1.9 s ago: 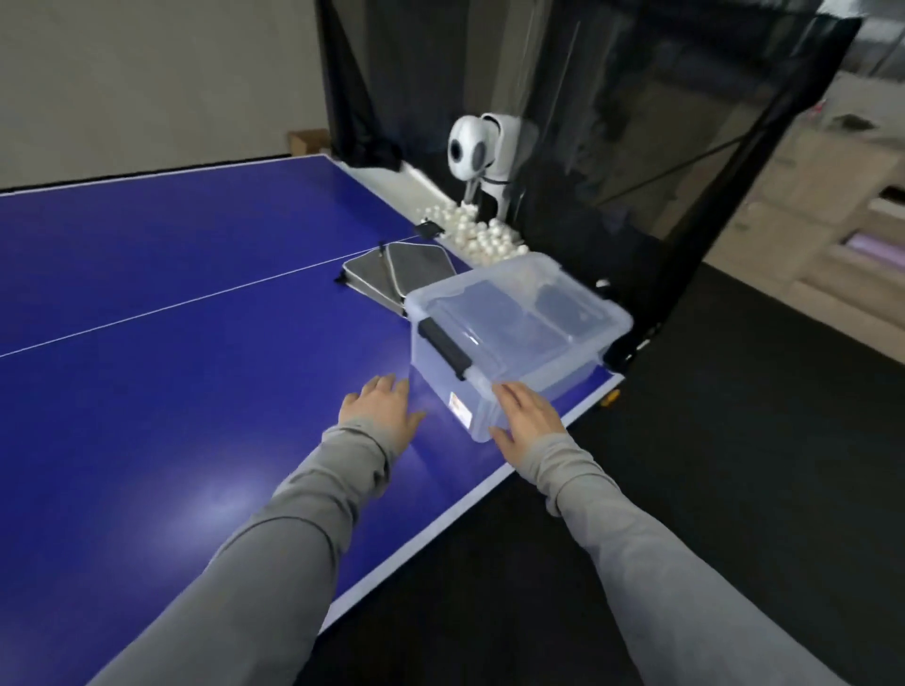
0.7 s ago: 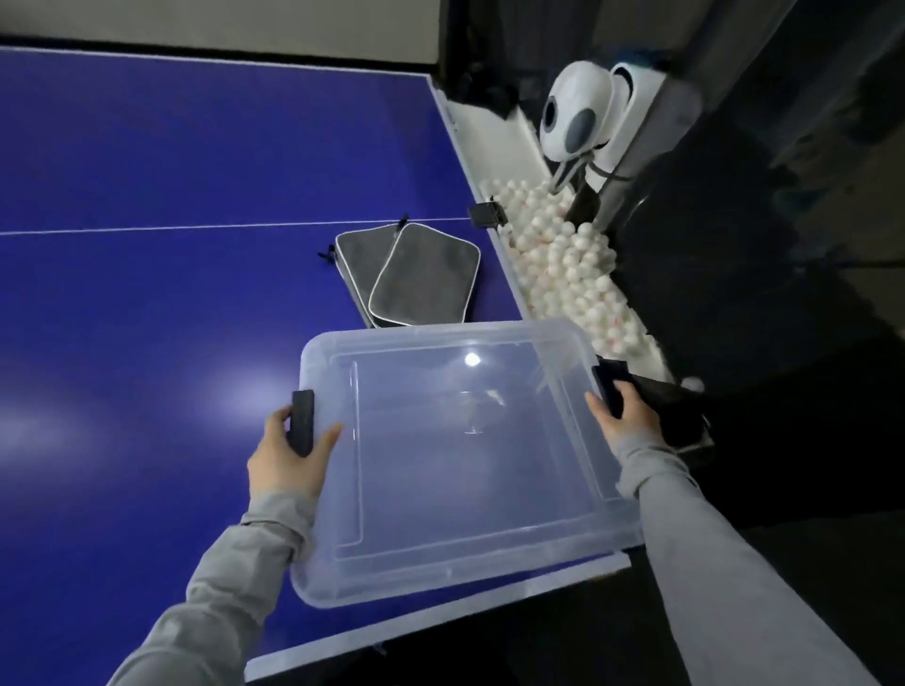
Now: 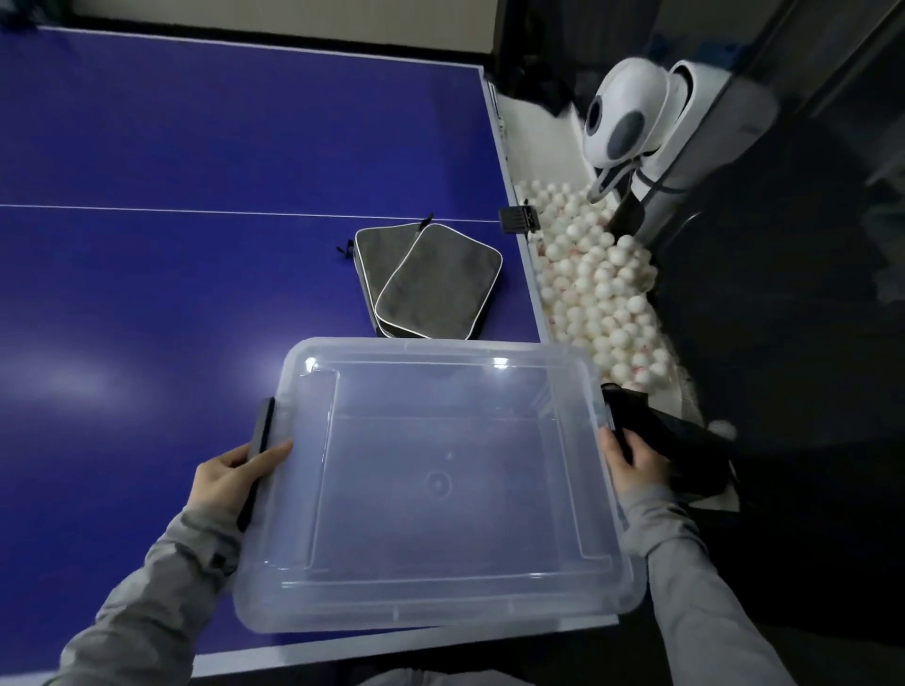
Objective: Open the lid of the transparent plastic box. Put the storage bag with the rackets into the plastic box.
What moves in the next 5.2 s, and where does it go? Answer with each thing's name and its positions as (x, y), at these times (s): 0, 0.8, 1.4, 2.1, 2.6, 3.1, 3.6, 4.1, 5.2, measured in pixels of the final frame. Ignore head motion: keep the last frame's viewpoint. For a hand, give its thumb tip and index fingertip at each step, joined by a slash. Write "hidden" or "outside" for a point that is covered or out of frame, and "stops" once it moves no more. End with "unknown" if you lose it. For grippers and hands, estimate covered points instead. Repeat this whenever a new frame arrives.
transparent plastic box lid: (441, 474) (445, 472) (448, 466) (311, 285) (150, 230) (189, 261) (205, 286) stops
left hand: (296, 448)/(288, 454) (309, 484)/(270, 437) (310, 489)/(262, 433) (160, 319)/(113, 294) (22, 258)/(8, 240) (97, 284)/(85, 278) (118, 306)/(98, 298) (113, 312)/(88, 297) outside
right hand: (601, 432)/(600, 431) (610, 459)/(613, 441) (598, 481)/(619, 445) (477, 295)/(503, 292) (289, 240)/(321, 250) (290, 275)/(321, 276) (291, 297)/(324, 292) (287, 309)/(324, 296) outside/(48, 435)

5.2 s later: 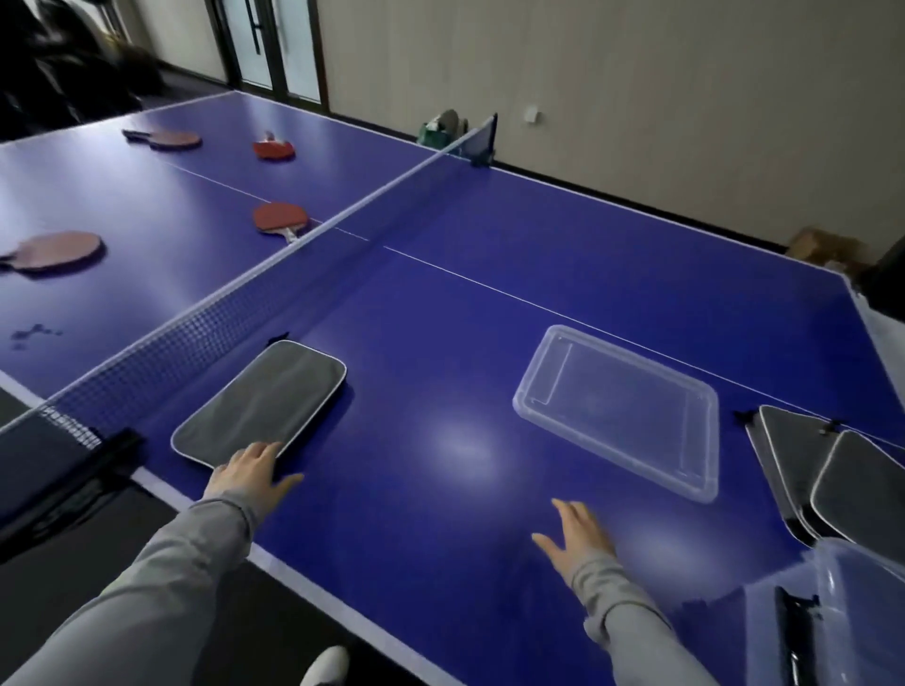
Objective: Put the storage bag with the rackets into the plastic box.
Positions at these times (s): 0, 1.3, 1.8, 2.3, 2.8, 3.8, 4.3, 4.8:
gray racket bag with white piping: (262, 403) (303, 380) (421, 468) outside outside outside outside outside
left hand: (303, 469)/(278, 437) (305, 376)/(314, 387) (416, 455)/(425, 437) (690, 640)/(693, 593) outside outside/(893, 627) outside/(838, 640) outside/(774, 660)
right hand: (532, 527)/(555, 492) (359, 405)/(395, 407) (469, 501)/(524, 499) outside outside outside outside outside

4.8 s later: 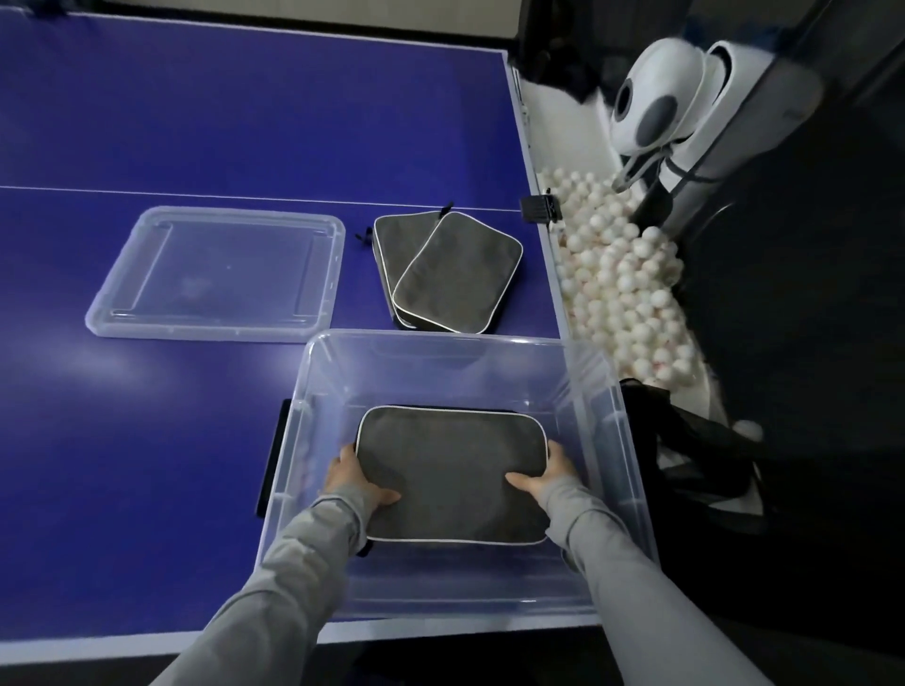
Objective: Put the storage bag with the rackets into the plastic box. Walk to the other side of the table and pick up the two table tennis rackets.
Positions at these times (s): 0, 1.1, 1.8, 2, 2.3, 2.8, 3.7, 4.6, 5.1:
gray racket bag with white piping: (452, 474) (452, 476) (409, 494) (409, 494) (409, 494) (409, 494) hidden hidden hidden
left hand: (397, 499)/(357, 452) (400, 474)/(356, 423) (342, 370)/(319, 332) (214, 411)/(181, 384) (60, 622)/(19, 615) outside outside outside outside
right hand: (505, 480)/(538, 449) (516, 473)/(549, 425) (435, 371)/(436, 334) (339, 386)/(333, 344) (166, 510)/(150, 469) outside outside outside outside

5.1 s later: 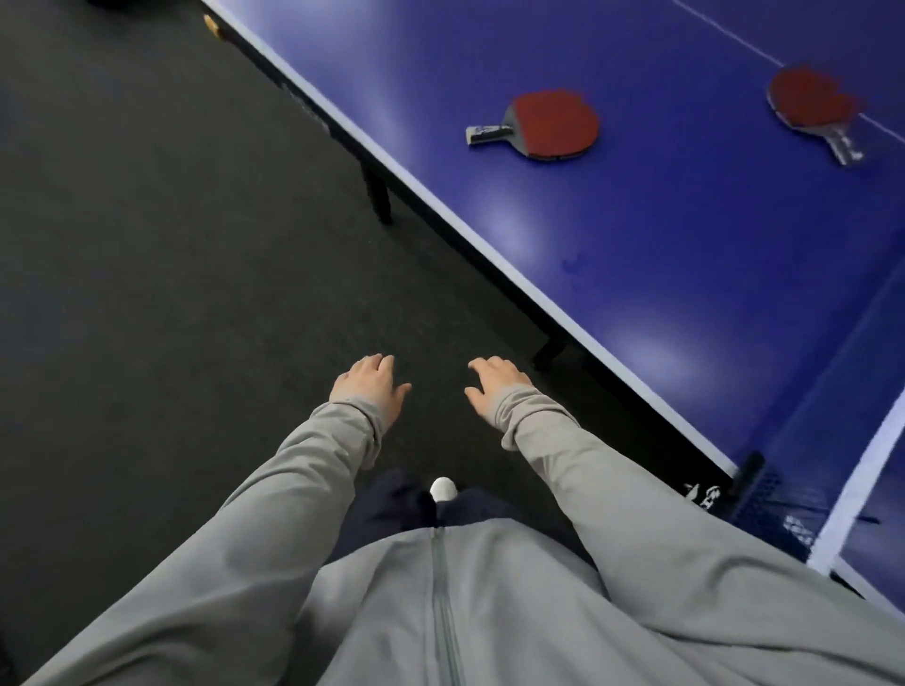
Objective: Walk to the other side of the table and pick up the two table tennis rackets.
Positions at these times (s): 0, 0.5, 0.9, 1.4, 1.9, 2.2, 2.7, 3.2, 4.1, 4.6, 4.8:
red table tennis racket: (814, 105) (814, 105) (814, 105) (814, 105) (814, 105) (808, 115) (793, 124) (715, 202) (618, 173) (593, 173) (590, 175)
red table tennis racket: (544, 126) (544, 126) (544, 126) (544, 126) (544, 126) (544, 126) (544, 126) (545, 140) (564, 173) (586, 182) (583, 183)
left hand: (406, 379)/(388, 353) (546, 238)/(547, 218) (615, 202)/(622, 171) (697, 193)/(694, 152) (687, 187)/(676, 155) (687, 188)/(674, 157) (619, 141)/(623, 114) (502, 153)/(494, 145) (546, 173)/(546, 210) (571, 193)/(574, 217) (577, 210)/(561, 210)
right hand: (468, 384)/(473, 362) (591, 294)/(606, 288) (676, 285)/(696, 284) (784, 229)/(806, 225) (831, 162)/(879, 146) (829, 163)/(855, 157) (761, 152)/(754, 167) (653, 240)/(654, 241) (562, 212)/(571, 220) (540, 203)/(564, 216) (548, 205)/(566, 216)

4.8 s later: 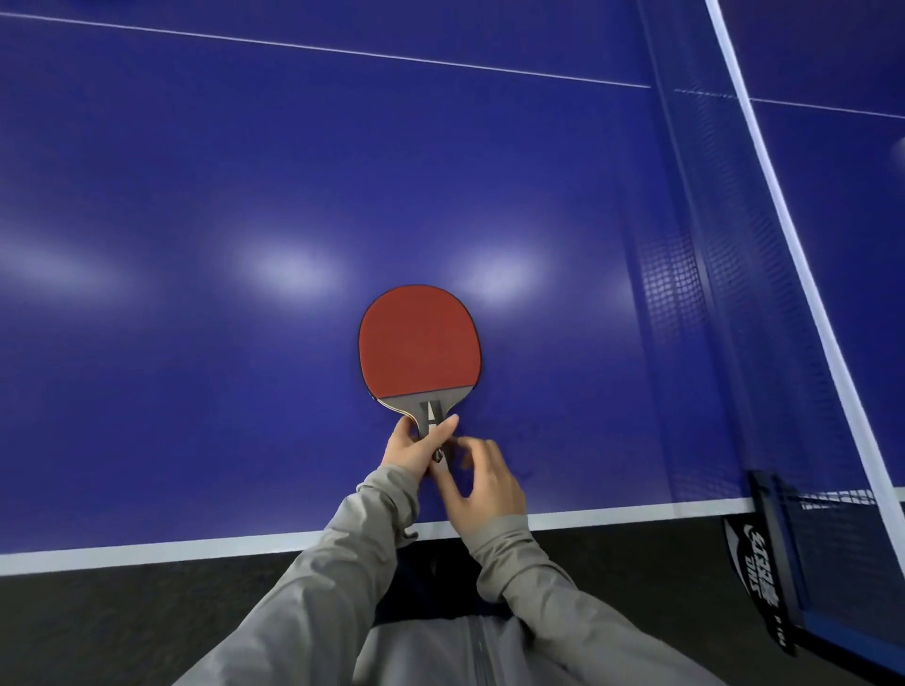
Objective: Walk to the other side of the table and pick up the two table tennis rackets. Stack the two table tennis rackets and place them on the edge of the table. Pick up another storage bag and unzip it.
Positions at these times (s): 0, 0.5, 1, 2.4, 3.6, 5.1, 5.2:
red table tennis racket: (421, 354) (434, 354) (611, 451) outside outside (883, 380) (883, 380)
red table tennis racket: (419, 361) (428, 360) (592, 447) outside outside (887, 387) (887, 387)
left hand: (455, 421)/(437, 428) (437, 439)/(425, 433) (549, 528)/(548, 506) outside outside (899, 446)/(874, 415) outside
right hand: (434, 461)/(453, 440) (534, 472)/(545, 445) (629, 591)/(651, 555) outside outside outside outside

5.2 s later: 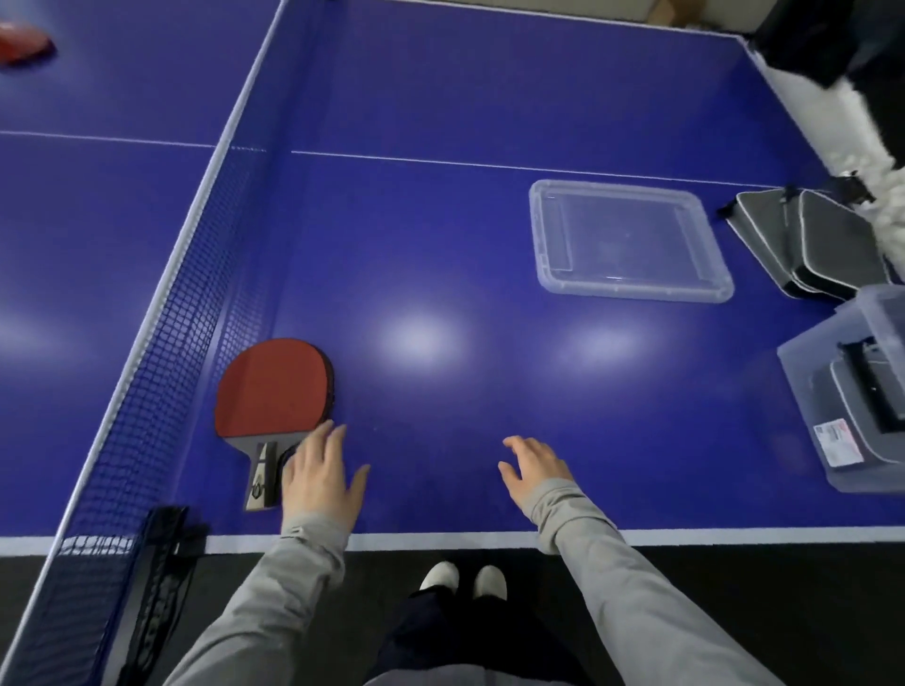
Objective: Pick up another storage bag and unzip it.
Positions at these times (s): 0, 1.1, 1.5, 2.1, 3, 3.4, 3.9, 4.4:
gray racket bag with white piping: (841, 243) (841, 243) (841, 243) (841, 243) (843, 249) (857, 230) outside (797, 324)
left hand: (364, 474)/(339, 434) outside outside (902, 333)/(860, 287) (882, 333)/(842, 291) (880, 333)/(841, 290) (878, 286)/(852, 283) (821, 334)/(762, 335)
right hand: (501, 458)/(506, 437) outside outside outside (865, 266)/(872, 289) (903, 234)/(898, 239) outside (886, 334)/(894, 310)

